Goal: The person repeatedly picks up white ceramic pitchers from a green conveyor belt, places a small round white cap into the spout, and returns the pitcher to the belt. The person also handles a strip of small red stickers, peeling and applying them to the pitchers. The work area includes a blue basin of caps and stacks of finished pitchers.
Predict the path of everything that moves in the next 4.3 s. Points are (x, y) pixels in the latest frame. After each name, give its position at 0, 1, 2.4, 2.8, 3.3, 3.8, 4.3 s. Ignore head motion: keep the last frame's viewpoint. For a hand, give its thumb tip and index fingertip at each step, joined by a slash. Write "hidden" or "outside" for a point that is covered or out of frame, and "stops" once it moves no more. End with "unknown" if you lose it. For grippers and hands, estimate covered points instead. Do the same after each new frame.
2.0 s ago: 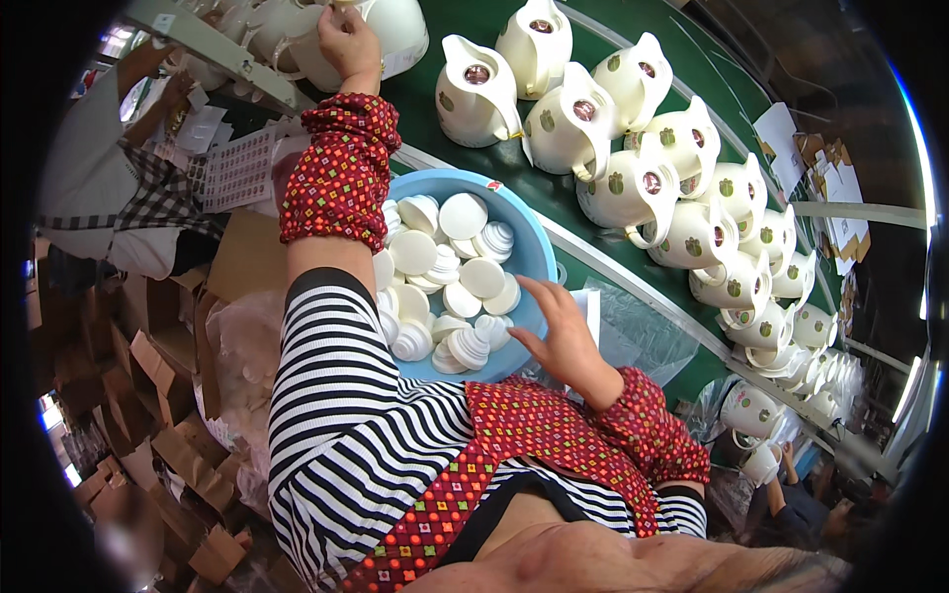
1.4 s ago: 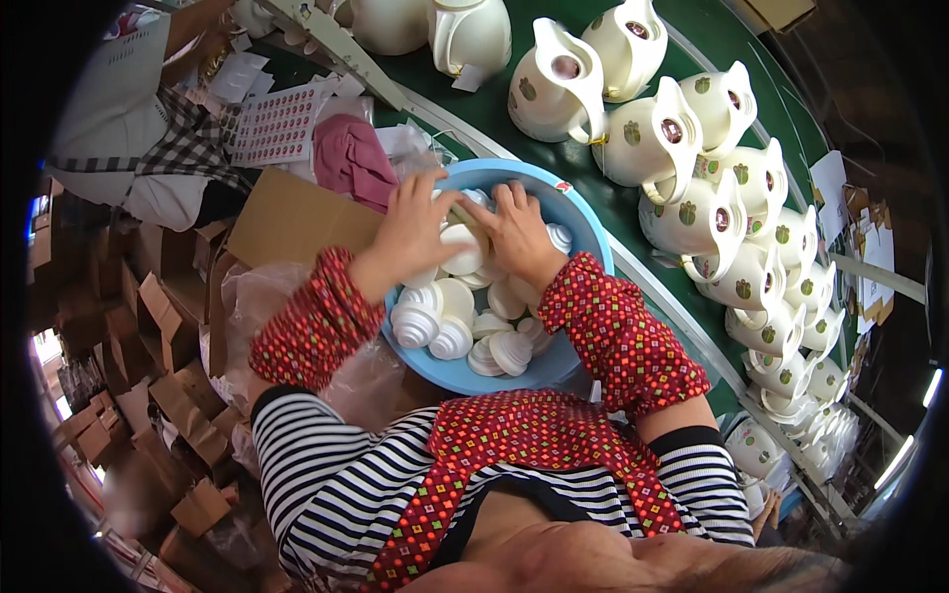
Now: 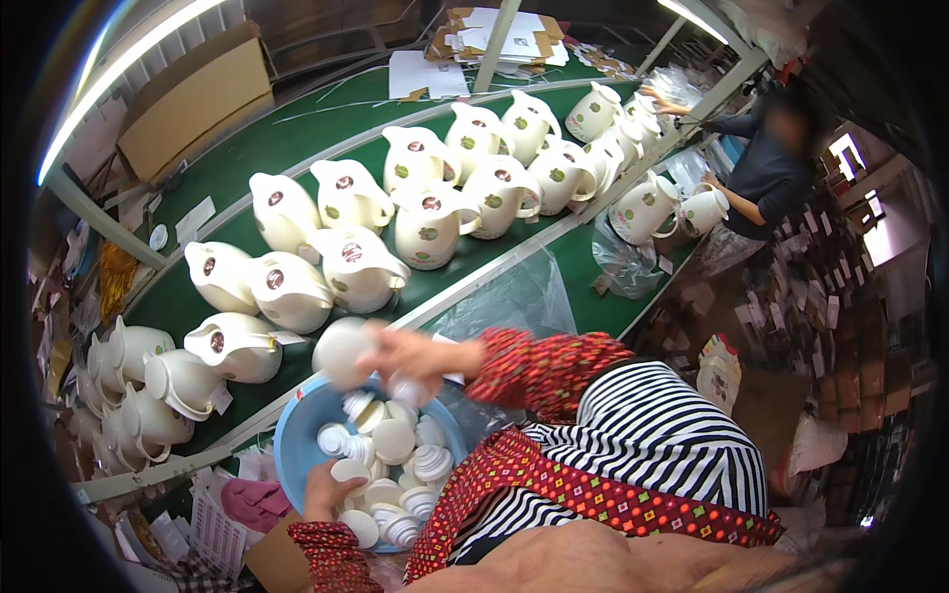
white screw cap: (344, 353) (577, 153) stops
white screw cap: (408, 391) (669, 208) (618, 148) stops
white screw cap: (350, 474) (474, 237) (603, 249) (617, 249) (636, 215) (647, 207) (646, 208)
left hand: (366, 484)/(346, 467) (490, 251)/(454, 223) (618, 255)/(595, 238) (632, 253)/(606, 241) (649, 223)/(627, 203) (657, 217)/(640, 196) (658, 218)/(640, 197)
right hand: (365, 363)/(360, 353) (649, 183)/(647, 186) (628, 161)/(602, 145) (621, 163)/(598, 138) (615, 161)/(601, 138) (626, 159)/(600, 143) (627, 166)/(601, 145)

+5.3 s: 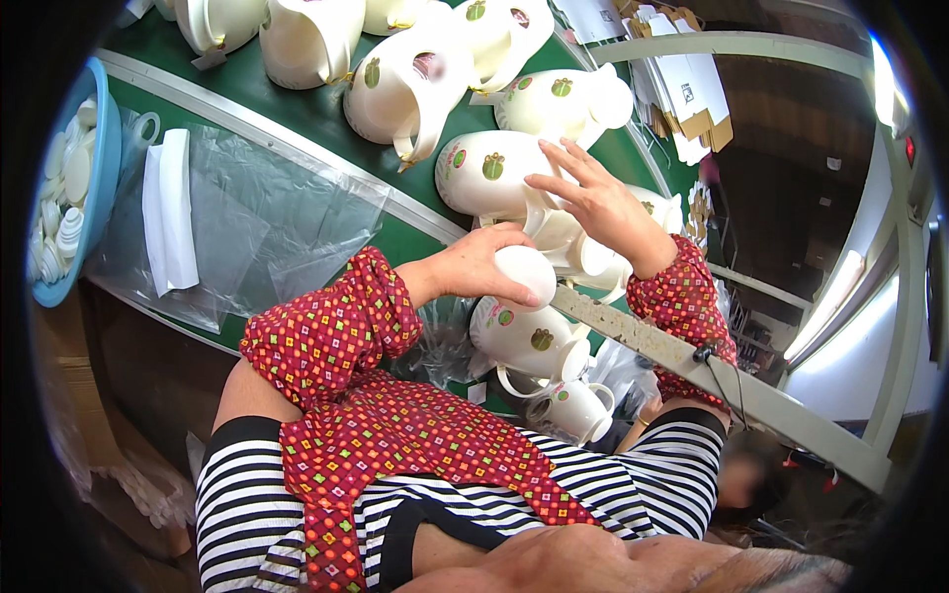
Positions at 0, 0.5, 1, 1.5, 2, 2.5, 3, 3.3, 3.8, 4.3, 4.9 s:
white screw cap: (523, 276) (528, 276) (526, 273) (524, 272) (523, 268) (518, 269) (532, 243) (532, 239) (518, 226) (502, 212) (465, 191)
left hand: (530, 301)/(529, 259) (534, 303)/(534, 259) (532, 300)/(534, 259) (531, 298)/(532, 258) (532, 294)/(532, 256) (527, 293)/(526, 250) (538, 272)/(542, 213) (538, 269)/(541, 212) (528, 256)/(527, 197) (519, 241)/(506, 185) (471, 194)/(468, 165)
right hand: (577, 199)/(534, 179) (545, 208)/(542, 147) (553, 209)/(553, 154) (548, 208)/(550, 141) (545, 210)/(553, 147) (540, 162)/(595, 125) (600, 131)/(608, 77) (618, 140)/(614, 86) (598, 125)/(611, 72) (591, 109)/(614, 86) (599, 340)/(607, 341)

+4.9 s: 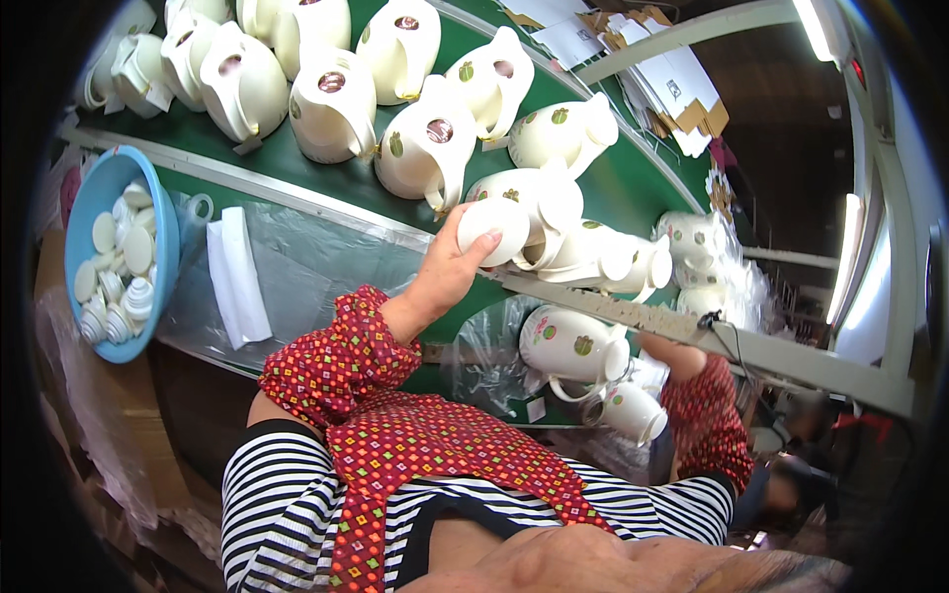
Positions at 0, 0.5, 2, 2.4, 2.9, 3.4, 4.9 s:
white screw cap: (492, 231) (447, 235) (470, 139) (469, 138) (469, 135) (473, 134) (474, 114)
left hand: (497, 233)/(491, 209) (442, 225)/(435, 223) (442, 188)/(419, 120) (441, 189)/(420, 123) (441, 188)/(420, 121) (440, 186)/(418, 120) (351, 223)/(337, 169)
right hand: (631, 338)/(639, 338) (433, 262)/(425, 181) (444, 148)/(482, 107) (492, 143)/(442, 142) (450, 158)/(458, 98) (462, 156)/(465, 97) (412, 117)/(459, 83)

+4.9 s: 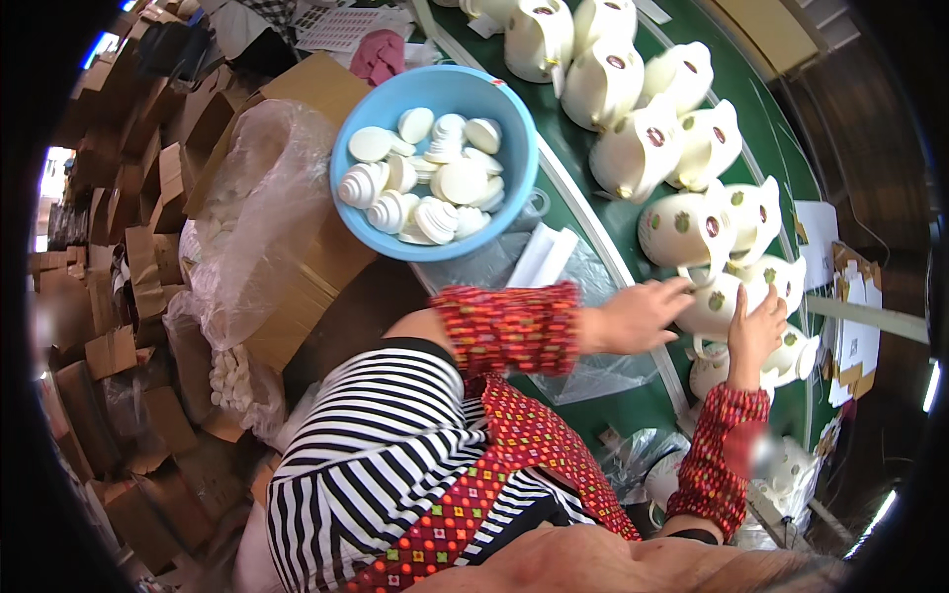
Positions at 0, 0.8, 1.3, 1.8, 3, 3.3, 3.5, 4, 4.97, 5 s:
white screw cap: hidden hidden (766, 288) (796, 295) (797, 294) (796, 292) (794, 292) (798, 280) (795, 289) (795, 289)
white screw cap: hidden hidden hidden (360, 124) (512, 197) (531, 200) (569, 207) (653, 256) (726, 228) (724, 227)
white screw cap: hidden hidden hidden hidden (485, 221) (502, 224) (537, 233) (610, 287) (566, 302) (557, 306)
left hand: (663, 330)/(681, 290) (359, 162)/(362, 142) (367, 172)/(373, 145) (366, 134)/(358, 110) (508, 215)/(519, 180) (527, 215)/(536, 178) (566, 210)/(573, 181) (631, 218)/(651, 258) (600, 266)/(607, 289) (590, 271)/(597, 293)
right hand: (733, 287)/(766, 284) (450, 196)/(439, 163) (745, 281)/(775, 279) (785, 315)/(803, 277) (787, 311)/(800, 280) (779, 310)/(805, 284) (780, 312)/(800, 274) (778, 274)/(809, 272) (714, 251)/(742, 210) (713, 250)/(738, 209)

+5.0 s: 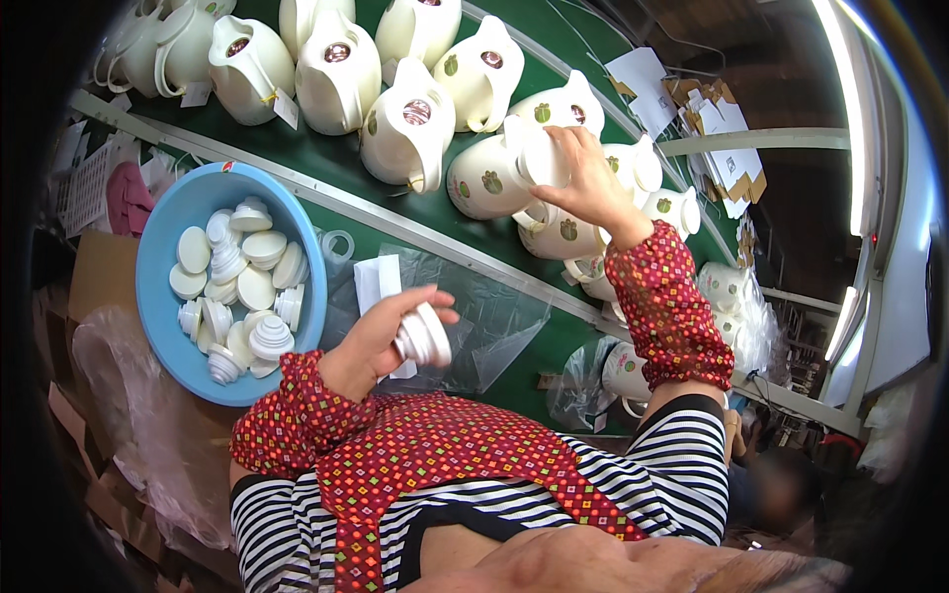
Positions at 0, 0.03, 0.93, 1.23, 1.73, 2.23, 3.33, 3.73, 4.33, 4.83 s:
white screw cap: (423, 337) (418, 344) (384, 358) (385, 349) (399, 327) (405, 319) (545, 222) (598, 103) (583, 110) (583, 105)
left hand: (430, 284)/(452, 295) (425, 294)/(445, 304) (380, 314)/(406, 326) (381, 308)/(406, 317) (393, 293)/(415, 304) (397, 296)/(416, 298) (550, 222)/(547, 174) (574, 191)/(574, 147) (567, 202)/(579, 159) (562, 202)/(576, 162)
right hand: (538, 189)/(548, 129) (536, 188)/(544, 130) (543, 185)/(540, 132) (526, 184)/(540, 144) (508, 168)/(512, 125) (507, 160)/(508, 115) (581, 179)/(524, 200) (593, 114)/(605, 85) (591, 130)/(584, 92) (569, 121)/(590, 83)

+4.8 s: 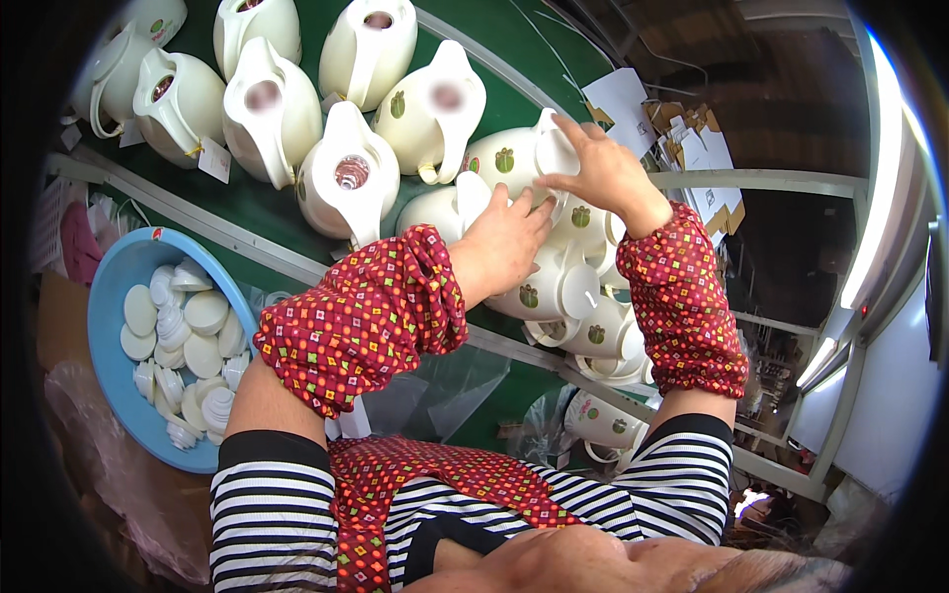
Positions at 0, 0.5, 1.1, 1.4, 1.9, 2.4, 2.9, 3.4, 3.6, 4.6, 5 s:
white screw cap: (559, 153) (556, 161) (572, 150) (561, 153) (559, 154) (557, 154) (560, 143) (547, 170) (547, 170) hidden hidden
white screw cap: hidden hidden hidden hidden hidden hidden hidden hidden (219, 345) (362, 150) (365, 164)
left hand: (527, 264)/(546, 218) (529, 265)/(544, 222) (528, 263)/(527, 231) (527, 262)/(524, 232) (525, 264)/(522, 234) (525, 263)/(519, 237) (526, 256)/(524, 237) (301, 336)/(276, 302) (184, 357)/(155, 329) (197, 334)/(182, 303) (181, 323)/(178, 308)
right hand: (541, 172)/(570, 124) (558, 187)/(547, 138) (578, 173)/(556, 132) (551, 177)/(561, 127) (547, 162)/(578, 135) (542, 169)/(562, 132) (531, 148)/(583, 138) (383, 212)/(388, 150) (232, 345)/(199, 304) (346, 177)/(366, 111) (207, 340)/(162, 294)

